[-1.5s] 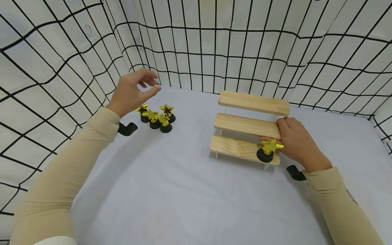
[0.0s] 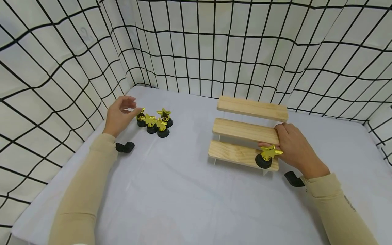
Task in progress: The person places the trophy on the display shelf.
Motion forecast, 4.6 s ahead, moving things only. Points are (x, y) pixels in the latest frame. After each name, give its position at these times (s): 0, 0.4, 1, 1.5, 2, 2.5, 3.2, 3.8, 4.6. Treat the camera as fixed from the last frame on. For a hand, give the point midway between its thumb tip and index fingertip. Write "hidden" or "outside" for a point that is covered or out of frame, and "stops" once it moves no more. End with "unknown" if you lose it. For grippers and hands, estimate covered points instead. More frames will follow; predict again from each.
gold star trophy with black base: (141, 118) (141, 118) (139, 116) (139, 116) (139, 115) (138, 115) (138, 111) (137, 104) (138, 96)
left hand: (132, 104) (133, 109) (137, 116) (136, 116) (135, 115) (134, 114) (132, 110) (131, 103) (133, 95)

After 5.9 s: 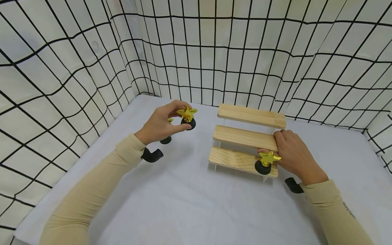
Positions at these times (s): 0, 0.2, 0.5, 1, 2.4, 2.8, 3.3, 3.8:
gold star trophy with black base: (188, 118) (193, 122) (199, 126) (208, 135) (225, 150) stops
left hand: (183, 120) (188, 124) (195, 129) (204, 136) (219, 149) stops

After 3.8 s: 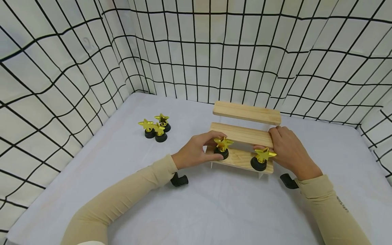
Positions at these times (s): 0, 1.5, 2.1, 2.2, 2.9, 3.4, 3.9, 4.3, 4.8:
left hand: (217, 148) (166, 114) (143, 112) (142, 113) (141, 118) (142, 122) (143, 126) stops

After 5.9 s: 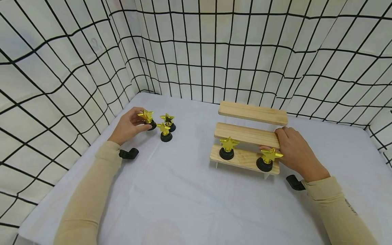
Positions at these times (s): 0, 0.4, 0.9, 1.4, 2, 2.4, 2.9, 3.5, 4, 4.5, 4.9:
gold star trophy with black base: (148, 120) (146, 115) (145, 110) (145, 107) (157, 102) (176, 104) (195, 106) (214, 105) (227, 107) (238, 109) (247, 112)
left hand: (143, 120) (141, 115) (140, 110) (140, 106) (152, 102) (170, 104) (189, 107) (207, 105) (220, 106) (232, 110) (242, 112)

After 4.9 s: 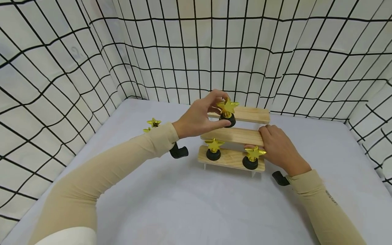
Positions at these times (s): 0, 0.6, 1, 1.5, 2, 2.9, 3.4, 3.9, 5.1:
gold star trophy with black base: (228, 113) (242, 117) (248, 120) (252, 127) (253, 129) stops
left hand: (222, 113) (237, 116) (243, 119) (247, 126) (249, 129) (248, 129) (218, 108) (177, 95) (148, 116)

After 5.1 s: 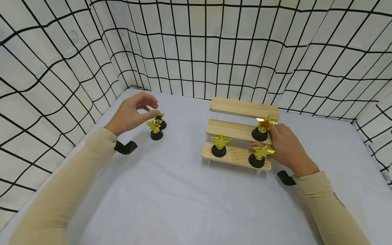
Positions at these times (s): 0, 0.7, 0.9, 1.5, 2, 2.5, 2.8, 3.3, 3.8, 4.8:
left hand: (152, 109) (149, 123) (148, 124) (146, 125) (146, 125) (148, 128) (149, 130) (150, 131) stops

